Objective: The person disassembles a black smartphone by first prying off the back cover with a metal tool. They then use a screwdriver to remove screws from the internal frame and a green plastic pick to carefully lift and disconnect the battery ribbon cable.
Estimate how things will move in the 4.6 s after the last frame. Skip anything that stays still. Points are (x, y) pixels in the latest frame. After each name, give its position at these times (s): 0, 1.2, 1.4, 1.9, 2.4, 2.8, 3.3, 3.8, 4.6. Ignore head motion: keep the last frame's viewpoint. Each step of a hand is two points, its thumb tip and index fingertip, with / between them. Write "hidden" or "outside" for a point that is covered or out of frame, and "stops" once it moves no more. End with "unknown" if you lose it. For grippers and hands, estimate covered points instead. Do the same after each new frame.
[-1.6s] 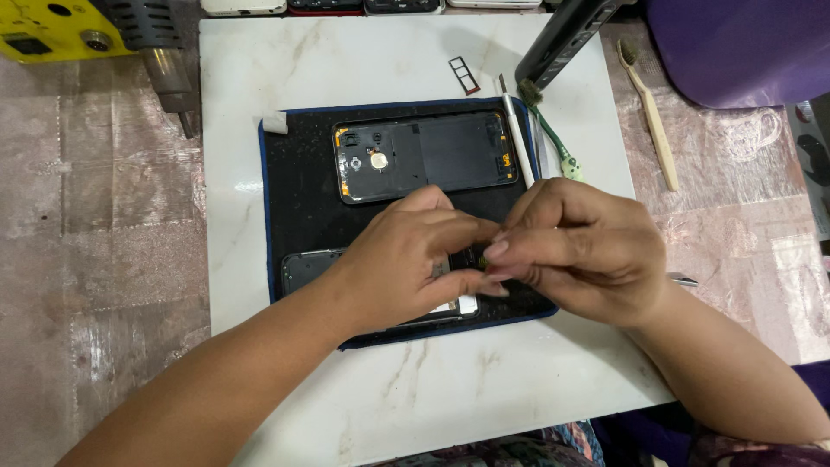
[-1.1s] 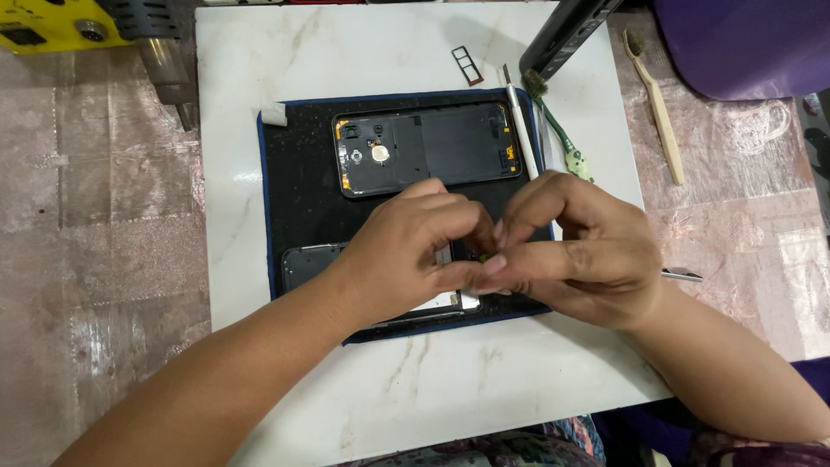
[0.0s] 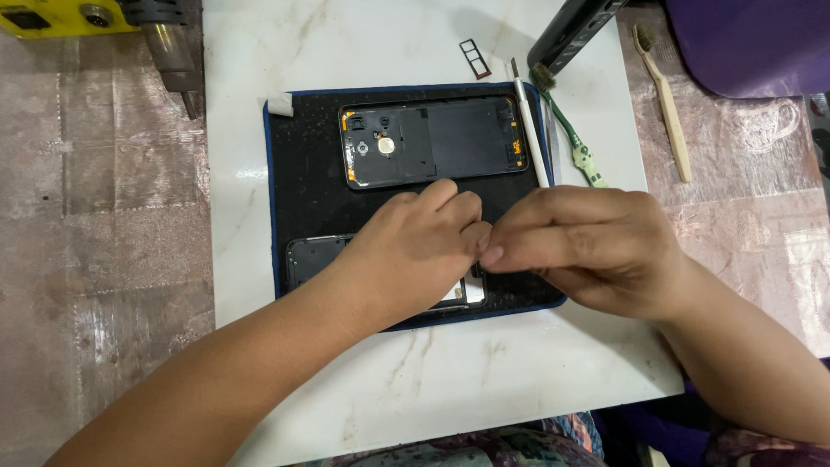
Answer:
green screwdriver: hidden (505, 252) (503, 252) (492, 251) (475, 270) (490, 269) (485, 267) hidden hidden
left hand: (467, 250)/(464, 246) (416, 143)/(407, 147) (409, 137)/(400, 140) (438, 149)/(428, 145) (473, 282)/(510, 211) (481, 273)/(524, 175) (481, 282)/(509, 151) (486, 271)/(516, 186) (484, 279)/(522, 169)
right hand: (519, 260)/(503, 258) (513, 261)/(523, 230) (511, 261)/(521, 233) (483, 260)/(496, 228) (489, 280)/(493, 270) (486, 303)/(490, 284) (507, 277)/(497, 270) (491, 286)/(485, 263) (487, 313)/(487, 281)

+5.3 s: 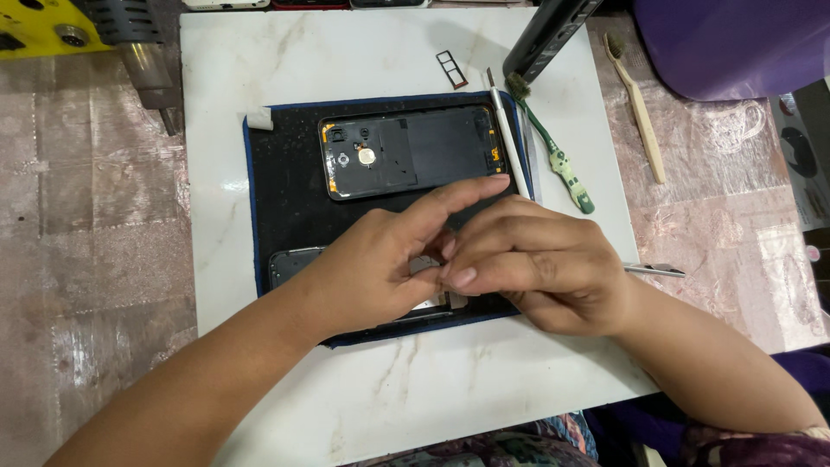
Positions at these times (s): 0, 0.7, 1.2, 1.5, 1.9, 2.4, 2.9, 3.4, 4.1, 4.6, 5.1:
green screwdriver: hidden hidden hidden (461, 269) (458, 269) (486, 253) (517, 235) (508, 235) (497, 234) (491, 244) (464, 282)
left hand: (463, 283)/(494, 178) (468, 289)/(492, 180) (438, 278)/(454, 233) (434, 277)/(443, 255) (430, 280)/(441, 266) (430, 280)/(440, 262) (422, 276)/(439, 269) (436, 274)/(439, 263) (393, 168)/(383, 154) (438, 257)/(451, 246) (442, 259)/(452, 245)
right hand: (479, 286)/(463, 280) (471, 320)/(458, 293) (498, 274)/(469, 271) (484, 286)/(473, 266) (485, 272)/(467, 261) (463, 280)/(467, 260) (509, 252)/(529, 205) (496, 277)/(487, 266) (493, 249)/(498, 203) (483, 260)/(486, 215) (475, 297)/(486, 275)

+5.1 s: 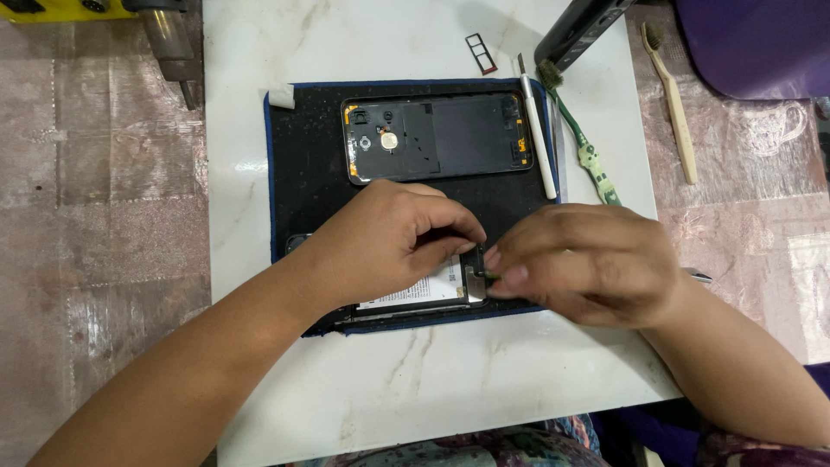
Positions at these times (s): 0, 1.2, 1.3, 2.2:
left hand: (468, 252)/(480, 237) (495, 293)/(500, 257) (489, 289)/(511, 253) (494, 295)/(507, 261)
right hand: (504, 292)/(519, 271) (512, 301)/(508, 285) (519, 286)/(505, 279) (502, 325)/(498, 287)

